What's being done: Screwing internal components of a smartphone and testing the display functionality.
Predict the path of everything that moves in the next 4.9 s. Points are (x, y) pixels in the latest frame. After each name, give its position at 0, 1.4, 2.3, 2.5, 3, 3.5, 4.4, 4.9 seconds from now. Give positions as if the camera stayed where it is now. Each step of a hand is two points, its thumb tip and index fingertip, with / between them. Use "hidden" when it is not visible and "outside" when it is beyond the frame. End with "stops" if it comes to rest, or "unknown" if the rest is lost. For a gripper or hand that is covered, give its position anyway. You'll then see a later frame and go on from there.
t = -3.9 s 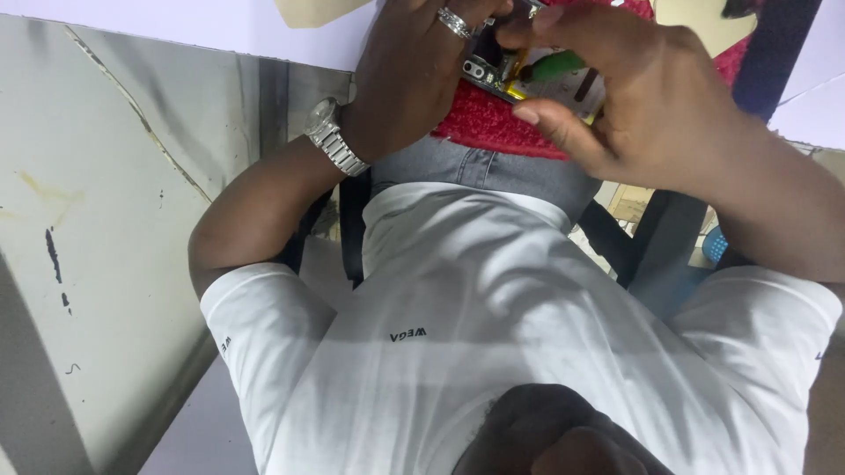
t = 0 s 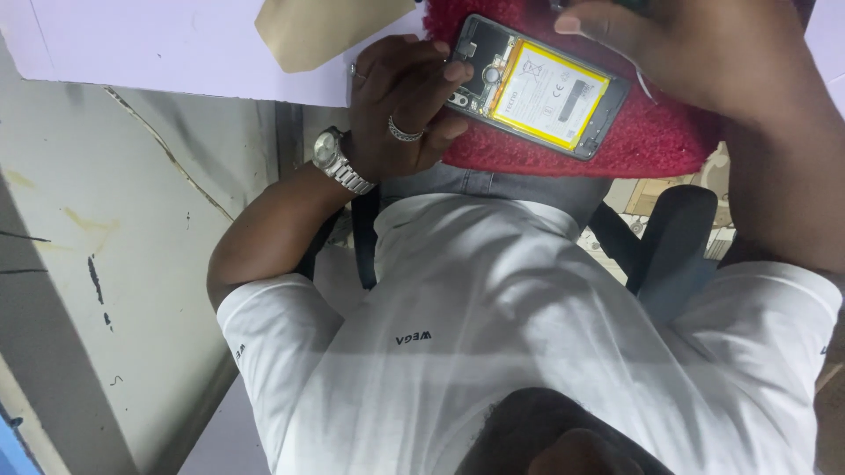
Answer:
green-handled screwdriver: (631, 4) outside (547, 16) (547, 16) outside outside outside (552, 16)
left hand: (458, 125)/(461, 75) (480, 137)/(474, 125) (479, 143)/(480, 138) (479, 141)/(481, 141) (484, 152)/(483, 136) (486, 162)/(483, 133) (487, 157)/(486, 131) (487, 155)/(486, 129)
right hand: (575, 14)/(605, 40) (527, 19)/(600, 30) (515, 39)/(535, 43) (516, 40)/(520, 45) (528, 23)/(604, 36) (527, 20)/(612, 55) (530, 21)/(594, 47) (520, 31)/(533, 39)

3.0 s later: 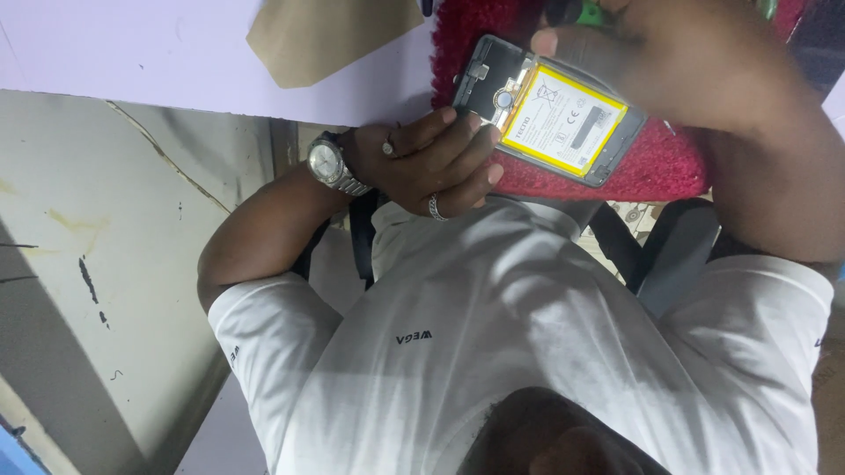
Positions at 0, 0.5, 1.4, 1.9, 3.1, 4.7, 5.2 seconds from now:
green-handled screwdriver: (581, 13) (585, 7) (582, 11) (570, 38) (567, 47) outside (639, 24)
small metal bracket: (527, 62) (533, 61) (534, 59) (522, 74) (516, 80) (522, 71) (522, 71)
left hand: (489, 180)/(489, 169) (490, 191)/(489, 167) (492, 187)/(493, 165) (492, 185)/(492, 163) (491, 178)/(494, 160) (484, 224)/(501, 120) (485, 230)/(499, 132)
right hand: (543, 40)/(624, 61) (541, 35)/(631, 80) (544, 36)/(611, 68) (534, 52)/(547, 59) (532, 59)/(549, 63) outside/(603, 12) unknown

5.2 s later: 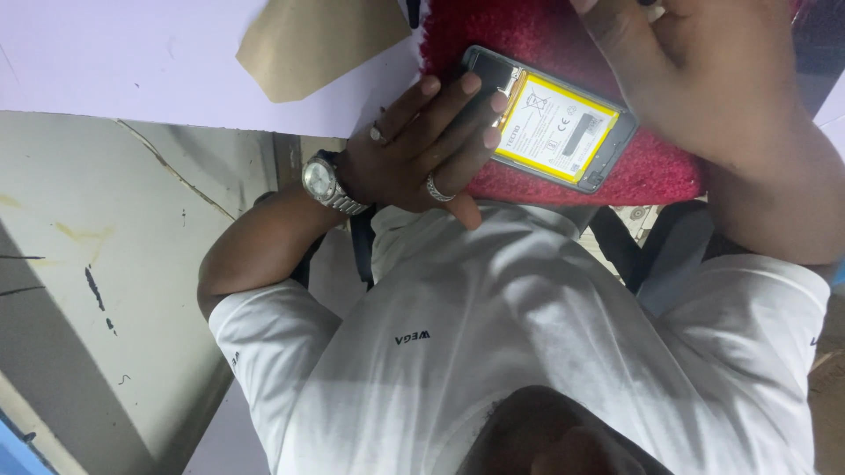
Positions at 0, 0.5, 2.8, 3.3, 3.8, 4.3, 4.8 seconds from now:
opened smartphone with yellow-edged battery: (537, 120) (532, 123) (525, 127) (533, 122) (533, 121) (540, 117) (513, 107)
green-handled screwdriver: (627, 30) (650, 58) (558, 122) (576, 55) outside (554, 2) (506, 6)
small metal bracket: (514, 79) (514, 79) (514, 79) (514, 79) (524, 38) (528, 32) hidden
left hand: (479, 236)/(491, 139) (464, 191)/(450, 90) (472, 173)/(464, 129) (481, 173)/(469, 136) (479, 165)/(472, 129) (479, 157)/(477, 115) (450, 143)/(450, 123)

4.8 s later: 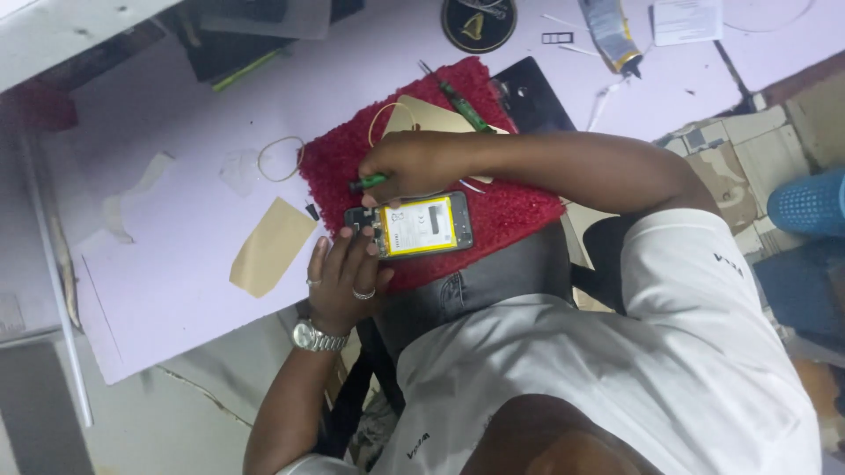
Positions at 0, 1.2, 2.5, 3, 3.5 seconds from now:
opened smartphone with yellow-edged battery: (409, 227) (413, 210) (414, 222) stops
green-handled screwdriver: (372, 181) (378, 168) (401, 179) (402, 191) (404, 200)
left hand: (388, 266)/(373, 250) (386, 245)/(380, 225) (399, 260)/(383, 244) (405, 271)/(383, 247) (403, 271)/(381, 246)
right hand: (366, 201)/(389, 198) (381, 191)/(391, 185) (396, 195)/(424, 191) (395, 201)/(415, 196) (410, 203)/(417, 196)

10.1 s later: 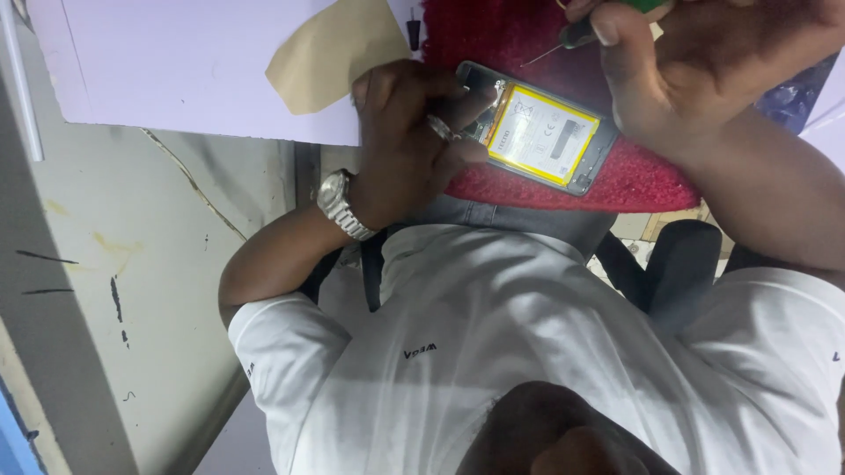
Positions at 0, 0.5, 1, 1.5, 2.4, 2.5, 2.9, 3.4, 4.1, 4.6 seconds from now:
green-handled screwdriver: hidden hidden (601, 22) (581, 31) (554, 62) (553, 60) (547, 69) (527, 75) (535, 76) (552, 61)
left hand: (482, 141)/(486, 88) (511, 183)/(493, 95) (527, 184)/(495, 99) (532, 183)/(497, 101) (536, 180)/(493, 102) (534, 180)/(494, 100) (533, 178)/(495, 103) (527, 178)/(489, 104) (523, 173)/(488, 107) (450, 132)/(474, 93)

